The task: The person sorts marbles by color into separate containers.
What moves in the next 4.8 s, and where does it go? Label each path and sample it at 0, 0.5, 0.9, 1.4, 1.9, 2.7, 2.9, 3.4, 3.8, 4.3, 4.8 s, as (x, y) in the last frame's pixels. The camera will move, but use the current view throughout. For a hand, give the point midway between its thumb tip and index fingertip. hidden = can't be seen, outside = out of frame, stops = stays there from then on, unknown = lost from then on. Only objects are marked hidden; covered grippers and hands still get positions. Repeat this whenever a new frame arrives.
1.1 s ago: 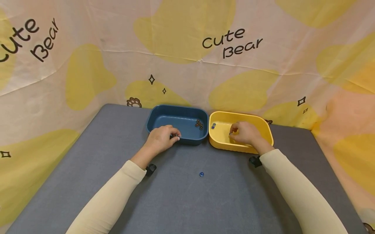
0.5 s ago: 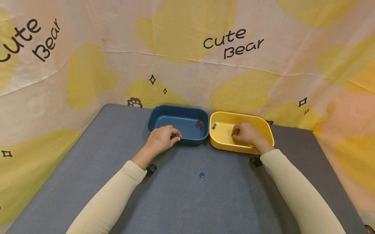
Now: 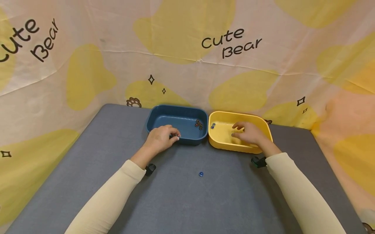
dark blue glass marble: (201, 174) (201, 174) (201, 174) (201, 174) (201, 174) (202, 173) (202, 172) (206, 161) (214, 148) (224, 135) (229, 131)
right hand: (231, 131) (229, 136) (221, 144) (205, 162) (198, 175) (198, 176) (198, 174) (203, 163) (210, 150) (221, 137) (226, 132)

